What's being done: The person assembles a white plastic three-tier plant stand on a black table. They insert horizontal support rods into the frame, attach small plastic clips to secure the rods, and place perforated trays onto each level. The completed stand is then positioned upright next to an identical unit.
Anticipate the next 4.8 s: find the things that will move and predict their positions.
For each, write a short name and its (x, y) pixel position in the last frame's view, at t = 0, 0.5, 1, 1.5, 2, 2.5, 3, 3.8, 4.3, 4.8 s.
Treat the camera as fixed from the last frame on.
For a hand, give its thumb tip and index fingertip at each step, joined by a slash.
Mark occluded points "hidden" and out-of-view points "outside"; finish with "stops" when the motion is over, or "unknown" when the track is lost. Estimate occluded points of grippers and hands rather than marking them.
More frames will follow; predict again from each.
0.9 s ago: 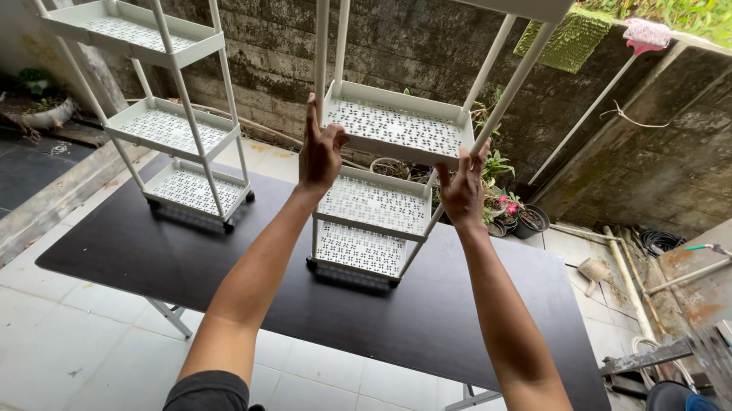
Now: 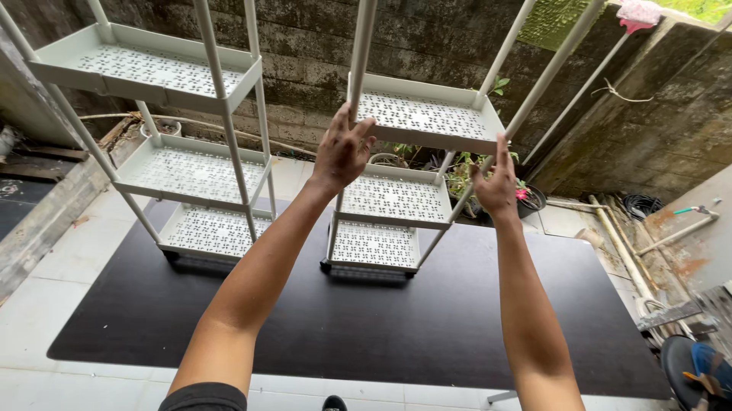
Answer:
white tiered plastic stand on wheels: (406, 160) (394, 116) stops
white tiered plastic stand on wheels: (174, 128) (174, 128) (174, 128) (143, 125) (202, 88) stops
left hand: (375, 138)/(373, 123) (313, 146)/(322, 114) (82, 101)/(35, 52) (70, 119)/(62, 75) (108, 134)/(59, 81) (174, 223)/(141, 175) (235, 268)/(224, 228) (246, 270)/(242, 228) (269, 174)/(264, 122) outside
right hand: (470, 164)/(504, 132) (396, 138)/(433, 106) (208, 136)/(200, 88) (246, 130)/(240, 106) (228, 151)/(228, 109) (254, 222)/(268, 186) (289, 248)/(315, 214) (298, 250)/(326, 218) (320, 176)/(346, 144) outside

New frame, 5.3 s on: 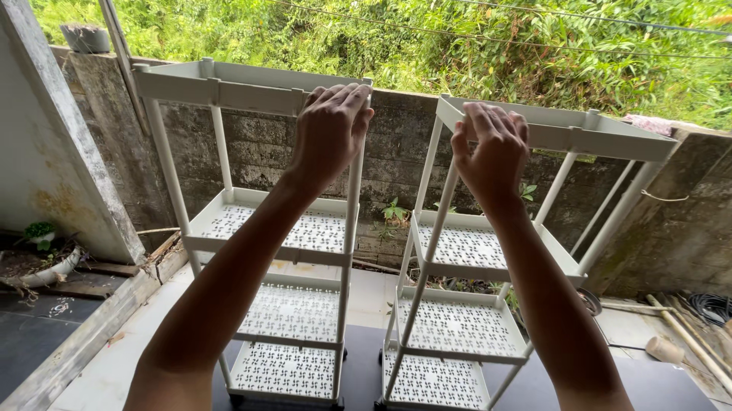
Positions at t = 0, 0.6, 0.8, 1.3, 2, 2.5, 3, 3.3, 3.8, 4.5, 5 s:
left hand: (370, 109)/(363, 90) (370, 132)/(366, 98) (356, 179)/(350, 128) (272, 326)/(263, 276) outside outside outside outside outside outside outside
right hand: (467, 121)/(471, 106) (458, 143)/(468, 118) (451, 168)/(471, 125) (449, 311)/(456, 271) outside outside outside outside outside outside outside

